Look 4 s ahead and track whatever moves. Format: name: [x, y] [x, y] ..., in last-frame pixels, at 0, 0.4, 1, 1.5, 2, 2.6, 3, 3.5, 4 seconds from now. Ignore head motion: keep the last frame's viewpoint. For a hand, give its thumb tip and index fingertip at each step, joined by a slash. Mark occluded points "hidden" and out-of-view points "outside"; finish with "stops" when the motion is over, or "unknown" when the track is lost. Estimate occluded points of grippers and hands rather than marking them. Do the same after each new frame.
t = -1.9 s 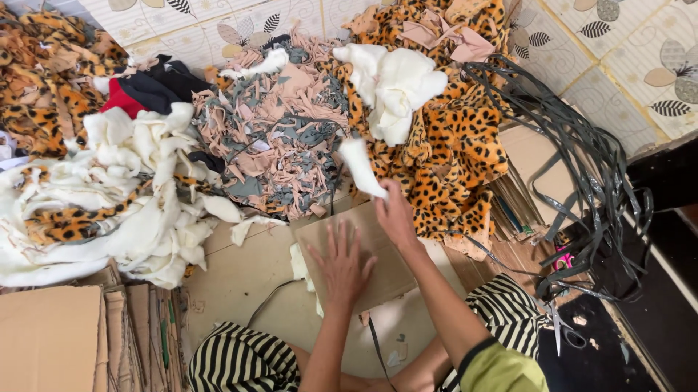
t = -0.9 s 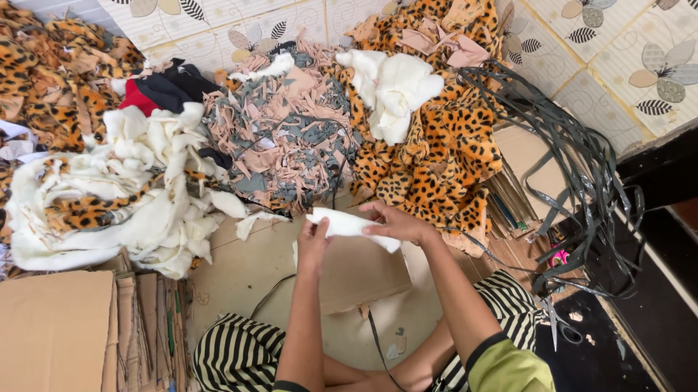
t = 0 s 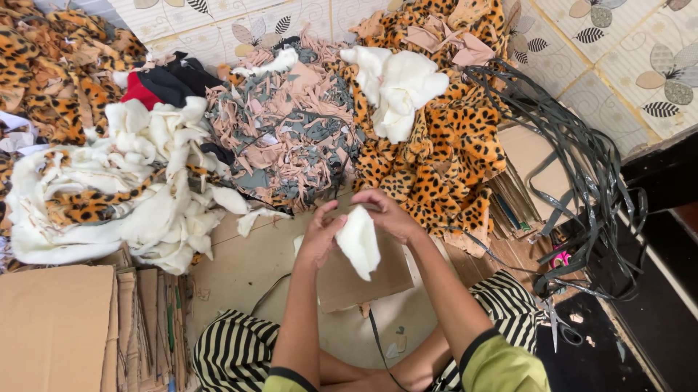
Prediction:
white fleece rectangular strip: [359, 241] [347, 229] [352, 223] [351, 227] [348, 223] [343, 222] stops
bunch of white fleece pieces: [400, 87] [400, 87] [400, 87] [400, 87] [400, 87] [400, 87] [395, 78] [379, 113] [382, 130]
left hand: [345, 218]/[334, 204] [333, 227]/[316, 207] [347, 205]/[321, 188] [334, 225]/[328, 215] [336, 227]/[321, 212] [379, 154]/[370, 138] [382, 132]/[382, 97] [372, 154]/[370, 148] [384, 184]/[372, 162]
right hand: [354, 215]/[349, 202] [365, 230]/[361, 217] [349, 219]/[349, 210] [376, 210]/[384, 203] [371, 219]/[369, 208] [384, 139]/[389, 105] [404, 127]/[388, 98] [396, 154]/[382, 142] [398, 157]/[396, 151]

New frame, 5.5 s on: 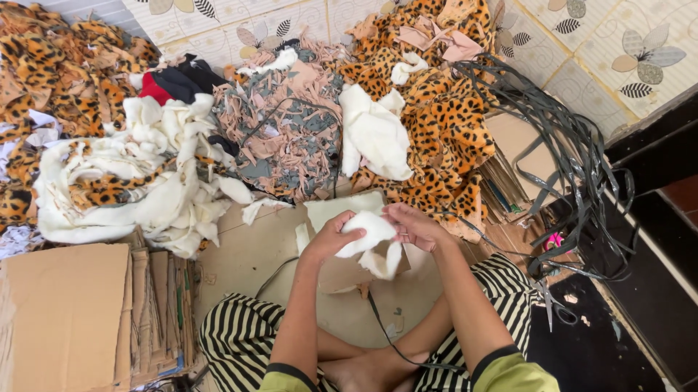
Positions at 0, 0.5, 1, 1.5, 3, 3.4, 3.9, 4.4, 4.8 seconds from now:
white fleece short strip: [365, 231] [355, 225] [352, 248] [355, 238] [349, 232] stops
white fleece ragged strip: [382, 261] [391, 275] [391, 275] [391, 275] [356, 264] [356, 265] [355, 265] [354, 265] [368, 259]
left hand: [368, 233]/[363, 226] [333, 234]/[336, 232] [324, 251]/[317, 244] [323, 243]/[320, 237] [332, 267]/[324, 261] [316, 248]/[313, 248] [317, 245]/[307, 242] [322, 247]/[303, 240] [364, 244]/[343, 222]
right hand: [389, 208]/[383, 211] [382, 223]/[379, 219] [373, 242]/[381, 230] [378, 231]/[386, 227] [382, 263]/[389, 261] [378, 242]/[385, 243] [378, 250]/[386, 248] [376, 260]/[383, 258] [378, 235]/[382, 233]

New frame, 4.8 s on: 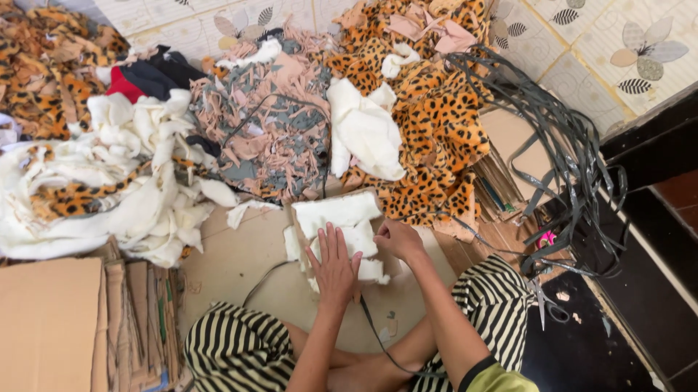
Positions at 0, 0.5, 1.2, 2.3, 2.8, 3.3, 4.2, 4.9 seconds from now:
narrow white fleece scrap: [398, 59] [398, 59] [398, 59] [381, 219] stops
left hand: [360, 253]/[339, 230] [376, 165]/[369, 143] [382, 124]/[383, 111] [381, 202]/[371, 195] [360, 197]/[361, 175] [337, 233]/[322, 214] [328, 229]/[315, 213] [339, 229]/[324, 211]
right hand: [374, 242]/[379, 239] [396, 136]/[393, 122] [384, 92]/[384, 81] [391, 257]/[389, 259] [398, 225]/[391, 213] [352, 229]/[355, 204] [344, 226]/[350, 199] [344, 228]/[343, 204]

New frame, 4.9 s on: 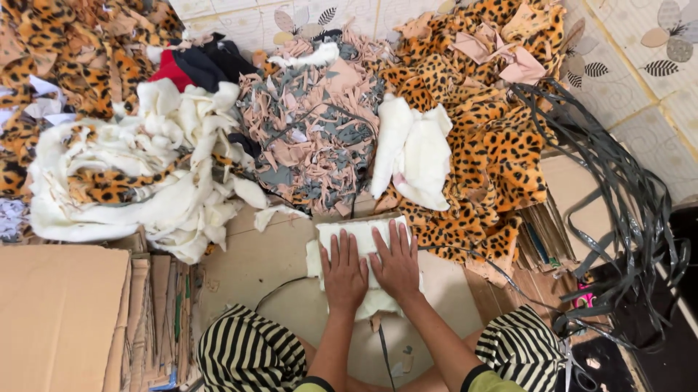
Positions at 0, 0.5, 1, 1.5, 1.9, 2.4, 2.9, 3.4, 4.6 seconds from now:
large handful of pink and grey scraps: hidden hidden [331, 158] [362, 203] [387, 268] [381, 267] [373, 266] [374, 266] [381, 268]
left hand: [365, 257]/[353, 235] [336, 201]/[322, 181] [328, 167]/[318, 141] [349, 216]/[363, 193] [379, 284]/[384, 258] [363, 288]/[358, 270] [347, 254]/[341, 251] [350, 254]/[345, 246] [377, 244]/[353, 218]
right hand: [369, 254]/[372, 230] [346, 192]/[340, 164] [336, 158]/[327, 143] [377, 227]/[365, 195] [397, 283]/[387, 260] [406, 257]/[408, 244] [396, 284]/[386, 276] [382, 250]/[379, 230] [406, 232]/[400, 221]

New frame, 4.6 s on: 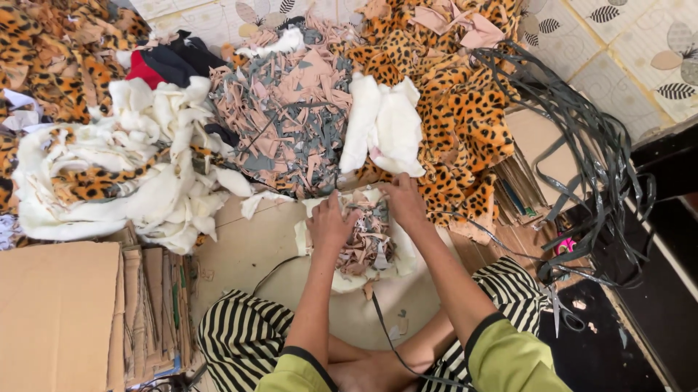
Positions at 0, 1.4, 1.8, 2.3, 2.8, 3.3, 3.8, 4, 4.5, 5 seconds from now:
large handful of pink and grey scraps: [365, 236] [355, 234] [342, 234] [366, 230] [361, 250] [361, 250] [361, 250] [361, 250] [364, 234] [365, 238]
small handful of pink and grey scraps: hidden hidden hidden hidden [317, 171] [324, 165] [357, 217] [358, 225] hidden hidden
left hand: [359, 213]/[334, 193] [356, 231]/[345, 207] [298, 242]/[295, 239] [350, 225]/[349, 213] [309, 183]/[306, 173] [320, 172]/[314, 159] [354, 224]/[347, 207] [344, 242]/[341, 220] [357, 247]/[357, 229] [340, 236]/[341, 207]
right hand: [387, 201]/[379, 191] [355, 225]/[353, 202] [352, 242]/[350, 237] [356, 194]/[350, 191] [324, 187]/[313, 178] [332, 171]/[331, 163] [376, 215]/[369, 209] [385, 236]/[374, 227] [399, 239]/[395, 229] [389, 237]/[382, 230]

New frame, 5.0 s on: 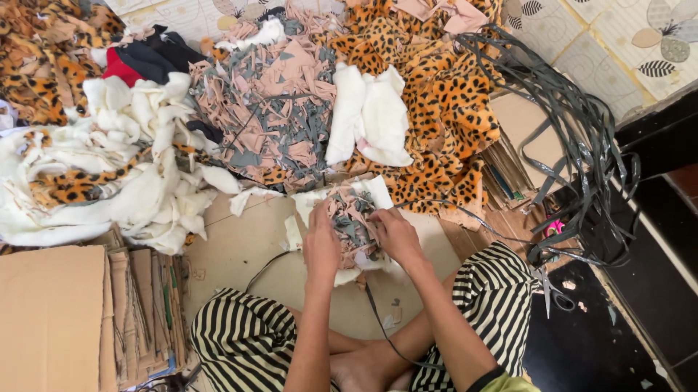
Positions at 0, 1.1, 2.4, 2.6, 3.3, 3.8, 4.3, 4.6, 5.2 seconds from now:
wide white fleece piece: [345, 112] [345, 112] [354, 181] [352, 181] [350, 204] [346, 202] [347, 201] [351, 168] [356, 217]
left hand: [328, 228]/[327, 199] [346, 219]/[340, 199] [305, 163]/[337, 158] [321, 173]/[328, 164] [311, 193]/[305, 188] [307, 215]/[311, 208] [329, 193]/[338, 182] [380, 200]/[365, 192] [328, 215]/[308, 201]
right hand: [378, 227]/[371, 221] [348, 220]/[342, 198] [363, 208]/[359, 218] [383, 204]/[370, 212] [387, 219]/[384, 192] [385, 208]/[385, 191] [345, 192]/[334, 174] [364, 170]/[374, 164] [373, 201]/[380, 197]

